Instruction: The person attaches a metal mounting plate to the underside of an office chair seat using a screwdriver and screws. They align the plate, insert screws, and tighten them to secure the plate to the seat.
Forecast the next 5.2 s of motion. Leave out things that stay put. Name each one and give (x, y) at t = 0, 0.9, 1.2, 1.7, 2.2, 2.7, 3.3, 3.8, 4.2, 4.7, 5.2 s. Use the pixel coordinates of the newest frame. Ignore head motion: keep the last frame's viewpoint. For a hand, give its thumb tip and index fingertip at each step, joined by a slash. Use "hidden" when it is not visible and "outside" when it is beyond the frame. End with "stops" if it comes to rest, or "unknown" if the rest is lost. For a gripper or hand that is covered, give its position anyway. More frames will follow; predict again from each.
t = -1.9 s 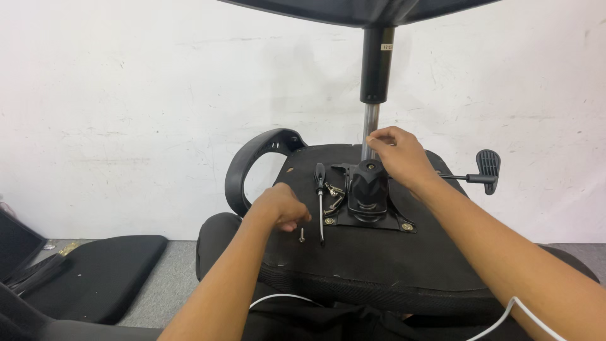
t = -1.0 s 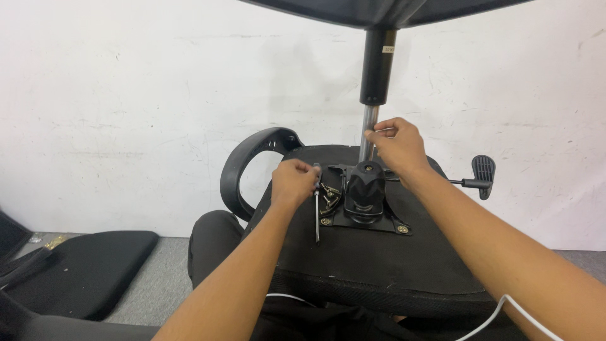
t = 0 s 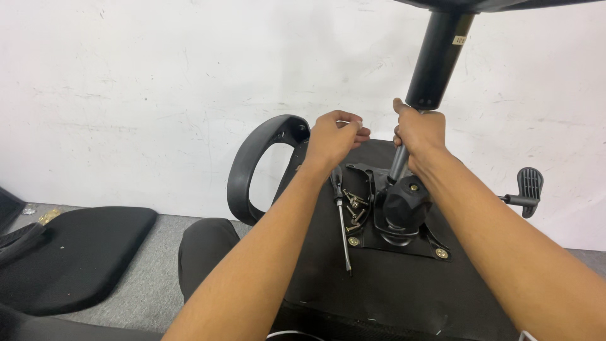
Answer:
black office chair seat with mounting plate and gas lift: (398, 237) (427, 221) (425, 210) (416, 211) (416, 214) (419, 223) (406, 225) (400, 231) (398, 231) (395, 242) (404, 243)
left hand: (356, 122)/(360, 122) (325, 132)/(309, 129) (318, 135)/(297, 141) (311, 163)/(296, 174) (320, 226)/(291, 272) (432, 160)/(427, 122) (431, 160)/(427, 146) (413, 174)/(405, 162) (408, 182)/(399, 166) (407, 184)/(401, 172) (411, 180)/(397, 156)
right hand: (395, 101)/(399, 116) (424, 91)/(447, 100) (441, 81)/(468, 97) (440, 75)/(473, 90) (425, 78)/(447, 86) (426, 73)/(463, 87) (417, 81)/(449, 95) (393, 107)/(419, 118) (388, 116)/(414, 126) (387, 118)/(412, 130) (413, 123)/(432, 108)

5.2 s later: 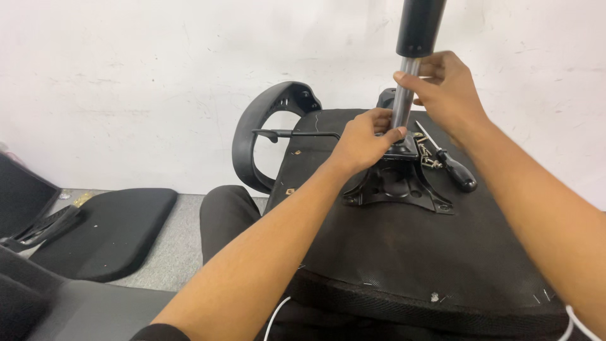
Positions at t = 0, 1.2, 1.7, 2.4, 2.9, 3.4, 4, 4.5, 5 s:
black-handled screwdriver: (442, 155) (442, 155) (442, 155) (442, 155) (442, 155) (442, 155) (442, 155) (450, 151) (458, 149)
left hand: (403, 132)/(391, 113) (378, 207)/(354, 184) (369, 201)/(356, 182) (368, 201)/(357, 183) (369, 200)/(358, 183) (368, 199)/(357, 183) (380, 201)/(361, 177) stops
right hand: (399, 76)/(420, 62) (410, 205)/(430, 168) (417, 201)/(431, 167) (417, 200)/(428, 166) (419, 202)/(431, 166) (417, 199)/(434, 174) (464, 174)/(501, 156) (456, 179)/(475, 174) (462, 165)/(493, 156)

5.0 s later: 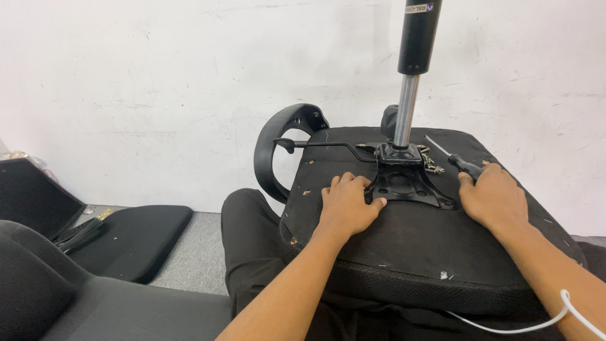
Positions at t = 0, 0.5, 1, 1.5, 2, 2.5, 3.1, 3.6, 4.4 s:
black-handled screwdriver: (454, 159) (475, 127) (520, 162) (414, 166) (353, 136) (359, 153) (356, 158) stops
left hand: (382, 203)/(366, 186) (382, 204)/(367, 185) (394, 202)/(365, 157) (393, 189)/(390, 192) (355, 162)/(361, 171) (358, 174)/(364, 180) (353, 175)/(352, 173) (354, 175)/(351, 173) (350, 175)/(347, 171)
right hand: (460, 174)/(488, 166) (496, 152)/(505, 161) (590, 140)/(556, 156) (452, 127)/(432, 147) (447, 169)/(456, 151) (441, 181)/(435, 163) (447, 183)/(450, 177) stops

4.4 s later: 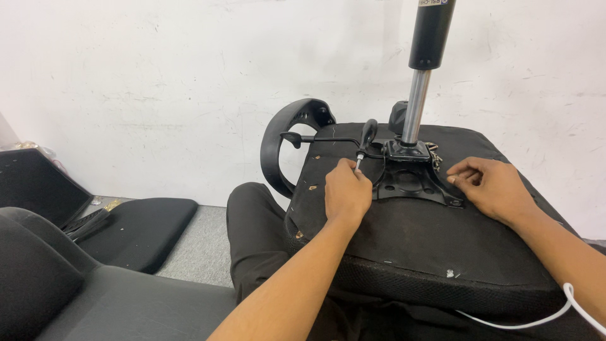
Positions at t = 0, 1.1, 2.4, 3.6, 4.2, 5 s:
small screw with washer: (449, 178) (451, 154) (394, 171) (396, 175) (373, 179) (447, 164)
left hand: (357, 172)/(354, 168) (388, 180)/(389, 175) (385, 179)/(388, 172) (396, 179)/(397, 169) (354, 183)/(362, 178) (366, 195)/(359, 190)
right hand: (452, 181)/(453, 176) (448, 156)/(448, 149) (403, 170)/(395, 166) (401, 175)/(398, 172) (377, 172)/(371, 178) (451, 161)/(447, 160)

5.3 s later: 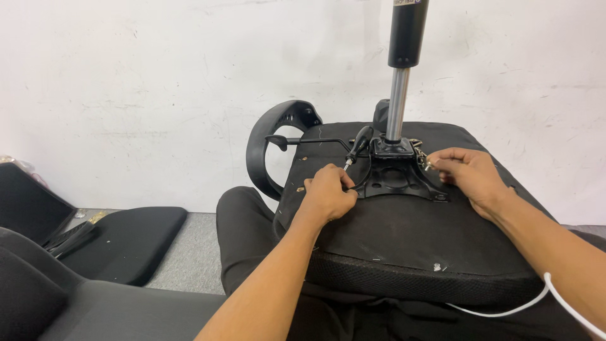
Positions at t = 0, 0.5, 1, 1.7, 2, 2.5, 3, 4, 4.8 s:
small screw with washer: (428, 166) (444, 188) (446, 193) (438, 189) (440, 191) (443, 190) (445, 191) stops
left hand: (354, 194)/(349, 193) (353, 192)/(350, 192) (358, 192)/(355, 188) (372, 194)/(356, 191) (394, 202)/(356, 188) (397, 207)/(355, 191) (393, 203)/(356, 186) (388, 198)/(358, 187) (388, 192)/(358, 188)
right hand: (437, 161)/(430, 162) (448, 171)/(441, 184) (444, 182)/(445, 195) (440, 192)/(452, 188) (442, 196)/(451, 193) (442, 195)/(449, 187) (444, 195)/(452, 189) (447, 195)/(452, 190) (453, 195)/(451, 187)

